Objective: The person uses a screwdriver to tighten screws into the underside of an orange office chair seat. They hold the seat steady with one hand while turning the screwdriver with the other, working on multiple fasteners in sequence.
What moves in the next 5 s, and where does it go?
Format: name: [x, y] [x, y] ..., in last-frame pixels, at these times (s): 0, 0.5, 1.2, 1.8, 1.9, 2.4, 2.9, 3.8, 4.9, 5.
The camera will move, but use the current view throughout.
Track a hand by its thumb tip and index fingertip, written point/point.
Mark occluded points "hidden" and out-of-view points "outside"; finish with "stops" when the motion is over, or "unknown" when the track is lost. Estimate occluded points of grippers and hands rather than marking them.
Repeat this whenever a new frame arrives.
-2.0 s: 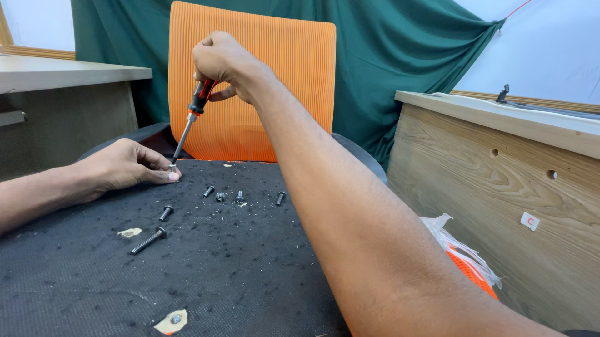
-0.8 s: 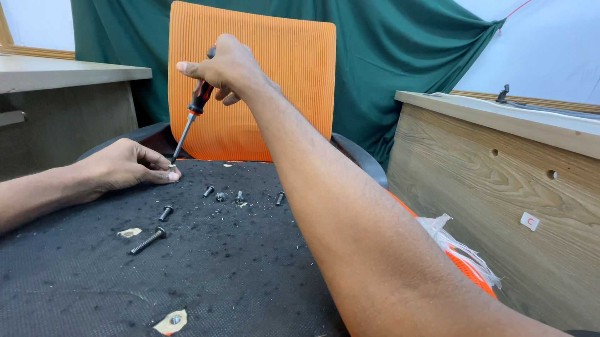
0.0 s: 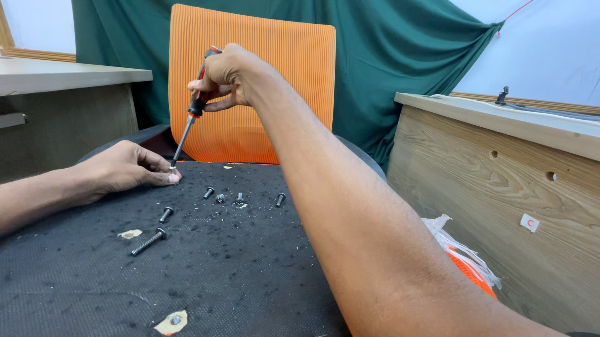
red and black screwdriver: [195, 111] [193, 110] [189, 108] [189, 108] [191, 109] [194, 110] [195, 110] [186, 107] stops
right hand: [191, 83]/[197, 83] [185, 87]/[201, 90] [181, 86]/[190, 86] [185, 84]/[197, 85] [184, 86]/[202, 90] [179, 83]/[208, 88] [185, 87]/[205, 88] [172, 84]/[195, 83] stops

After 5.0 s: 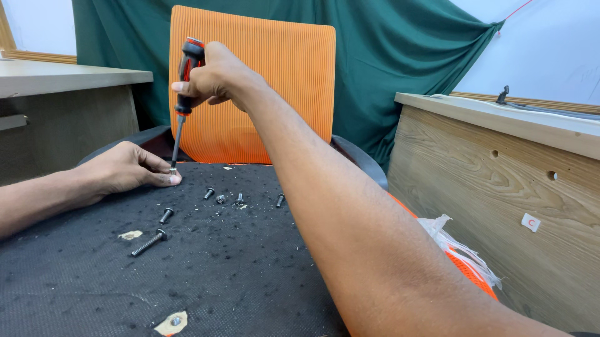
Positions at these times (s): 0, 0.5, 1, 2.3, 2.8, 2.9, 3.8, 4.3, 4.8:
right hand: [174, 86]/[192, 83] [176, 83]/[194, 82] [184, 89]/[203, 87] [180, 82]/[198, 82] [180, 81]/[191, 81] [178, 80]/[183, 81] [185, 84]/[188, 86] [182, 86]/[195, 85] [183, 80]/[200, 85]

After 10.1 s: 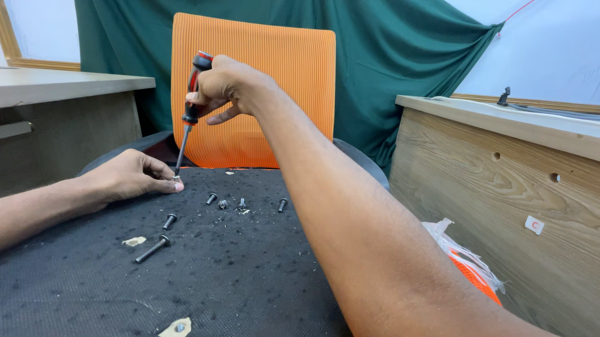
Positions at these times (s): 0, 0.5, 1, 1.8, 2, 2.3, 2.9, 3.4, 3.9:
right hand: [187, 96]/[195, 93] [182, 95]/[200, 93] [179, 92]/[196, 95] [180, 84]/[200, 92] [180, 83]/[188, 90] [181, 82]/[200, 92] [187, 85]/[200, 92] [190, 83]/[213, 94] [182, 81]/[197, 90]

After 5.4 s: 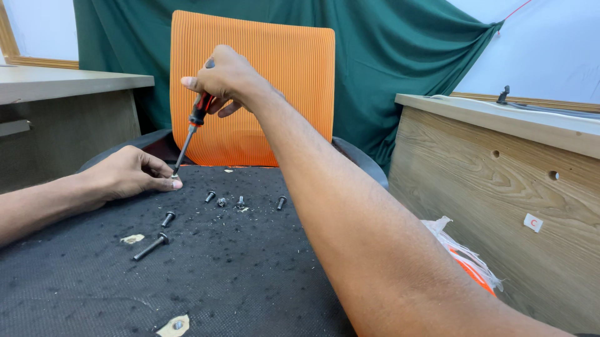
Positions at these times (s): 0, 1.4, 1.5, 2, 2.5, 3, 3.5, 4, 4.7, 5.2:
right hand: [186, 79]/[207, 89] [184, 74]/[201, 73] [182, 78]/[192, 76] [187, 80]/[195, 87] [182, 82]/[194, 87] [178, 74]/[199, 86] [180, 74]/[203, 86] [173, 73]/[203, 79] [177, 72]/[185, 86] [179, 78]/[191, 84]

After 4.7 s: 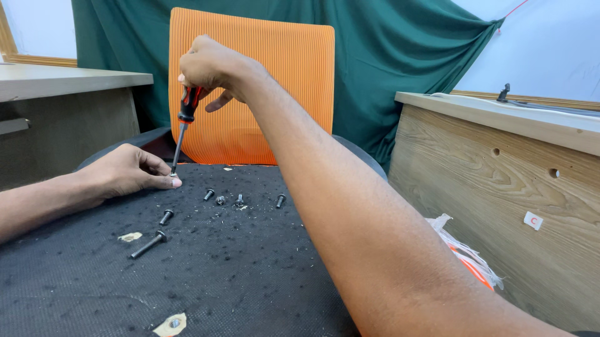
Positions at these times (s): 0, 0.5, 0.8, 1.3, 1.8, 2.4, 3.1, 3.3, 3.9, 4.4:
right hand: [176, 70]/[184, 84] [178, 76]/[191, 82] [183, 75]/[196, 80] [188, 75]/[205, 83] [186, 77]/[214, 77] [179, 79]/[190, 69] [180, 82]/[201, 76] [180, 80]/[202, 83] [179, 75]/[189, 83] [179, 77]/[200, 86]

